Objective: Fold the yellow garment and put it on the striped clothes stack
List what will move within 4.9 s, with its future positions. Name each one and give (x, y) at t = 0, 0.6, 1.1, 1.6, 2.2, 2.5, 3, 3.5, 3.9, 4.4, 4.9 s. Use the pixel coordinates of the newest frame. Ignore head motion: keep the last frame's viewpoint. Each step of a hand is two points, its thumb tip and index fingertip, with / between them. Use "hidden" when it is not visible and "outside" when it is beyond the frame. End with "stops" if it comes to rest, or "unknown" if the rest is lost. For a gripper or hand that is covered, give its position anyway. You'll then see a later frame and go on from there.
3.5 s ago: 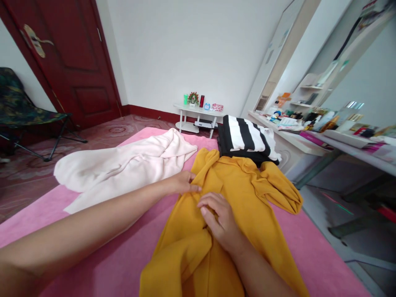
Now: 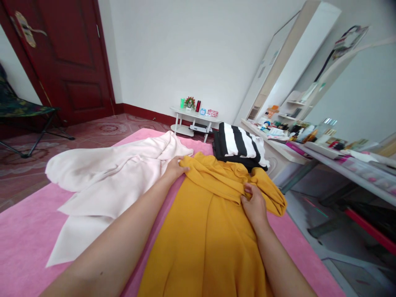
yellow garment: (217, 214) (213, 207) (212, 208) (209, 210) (210, 210) (211, 212) (215, 216) (211, 213) stops
left hand: (190, 169)/(185, 159) (185, 166)/(185, 160) (180, 163)/(181, 158) (174, 158)/(174, 154) (177, 162)/(180, 157) (178, 164)/(183, 159) (229, 216)/(237, 212) (194, 169)/(194, 164) (181, 173)/(176, 167) (224, 170)/(222, 157) (212, 190)/(215, 181)
right hand: (243, 195)/(244, 184) (239, 173)/(238, 173) (242, 174)/(245, 173) (211, 193)/(214, 181) (237, 207)/(237, 209) (246, 197)/(246, 203) (254, 190)/(252, 188) (219, 197)/(216, 194) (221, 196)/(217, 194) (249, 183)/(247, 179) (242, 188)/(246, 182)

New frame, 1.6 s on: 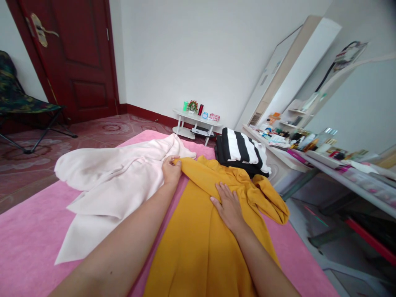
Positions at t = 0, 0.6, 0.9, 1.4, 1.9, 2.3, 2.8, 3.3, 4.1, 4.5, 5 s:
yellow garment: (212, 214) (213, 215) (214, 216) (218, 220) (214, 217) stops
left hand: (179, 161)/(179, 157) (181, 165)/(184, 160) (183, 167)/(187, 162) (232, 221)/(241, 218) (197, 173)/(198, 167) (184, 176)/(180, 170) (229, 176)/(227, 163) (215, 194)/(218, 185) (212, 182)/(213, 183) (228, 212)/(231, 201) (228, 212)/(231, 200)
right hand: (214, 198)/(217, 185) (240, 213)/(239, 214) (248, 203)/(248, 208) (256, 196)/(254, 194) (222, 202)/(219, 199) (224, 201)/(220, 199) (252, 189)/(250, 185) (245, 193)/(248, 188) (245, 193)/(247, 189) (275, 197)/(284, 193) (300, 208)/(297, 203)

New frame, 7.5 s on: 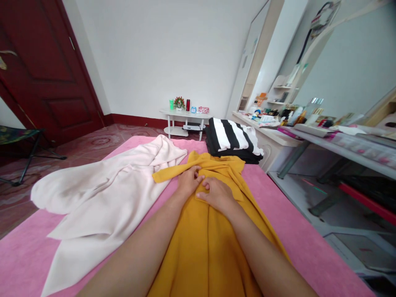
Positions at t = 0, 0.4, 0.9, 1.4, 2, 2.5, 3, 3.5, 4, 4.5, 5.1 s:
yellow garment: (209, 210) (209, 210) (210, 211) (208, 211) (210, 214) (209, 212) (209, 214) (209, 214) (212, 223) (205, 216) (203, 203)
left hand: (202, 177)/(201, 170) (196, 172)/(199, 169) (197, 177)/(203, 176) (209, 189)/(206, 173) (195, 177)/(187, 169) (174, 156)/(173, 155) (186, 175)/(182, 168) (179, 182)/(183, 178) (170, 129)/(175, 127) (166, 165)/(170, 163) (221, 214)/(222, 194)
right hand: (199, 192)/(203, 186) (201, 191)/(198, 189) (207, 186)/(202, 180) (211, 183)/(208, 174) (217, 225)/(212, 211) (232, 213)/(224, 208) (278, 258)/(276, 253) (279, 264)/(274, 262) (268, 258)/(258, 253) outside (222, 170)/(223, 160)

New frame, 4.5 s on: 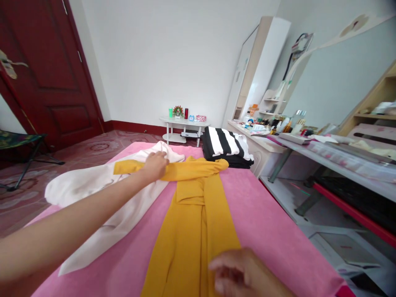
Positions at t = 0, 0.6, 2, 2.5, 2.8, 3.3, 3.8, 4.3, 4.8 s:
yellow garment: (199, 213) (197, 202) (195, 233) (195, 238) (195, 227) (198, 222) stops
left hand: (166, 167)/(169, 166) (213, 210)/(214, 193) (160, 270)/(185, 278) (189, 268)/(208, 261) (198, 182)/(198, 173) (202, 197)/(202, 197) (205, 209)/(206, 211) (191, 184)/(197, 180) (179, 199)/(185, 198)
right hand: (216, 273)/(212, 273) (215, 173)/(216, 164) (222, 260)/(208, 246) (221, 228)/(208, 223) (206, 192)/(202, 193) (222, 185)/(225, 181) (225, 176)/(214, 166) (209, 169)/(211, 174) (208, 165)/(211, 165)

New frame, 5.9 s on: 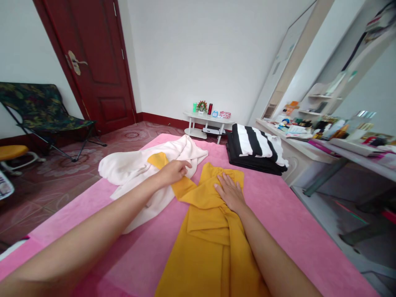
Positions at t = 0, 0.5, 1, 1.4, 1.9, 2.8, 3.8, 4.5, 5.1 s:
yellow garment: (215, 227) (216, 227) (216, 230) (217, 232) (220, 239) (220, 233) (220, 234) (221, 233) (218, 235)
left hand: (185, 173)/(191, 169) (169, 182)/(177, 179) (154, 177)/(150, 177) (126, 178)/(121, 183) (224, 161)/(226, 163) (202, 197)/(199, 192) (238, 227)/(244, 207) (233, 218)/(237, 198) (194, 213)/(212, 212)

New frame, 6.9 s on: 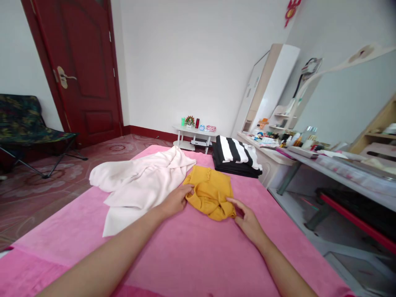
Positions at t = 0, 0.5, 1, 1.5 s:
left hand: (188, 199)/(197, 196) (188, 190)/(188, 200) (198, 219)/(200, 199) (194, 209)/(197, 187)
right hand: (236, 218)/(226, 200) (233, 209)/(229, 199) (220, 228)/(219, 206) (220, 219)/(220, 199)

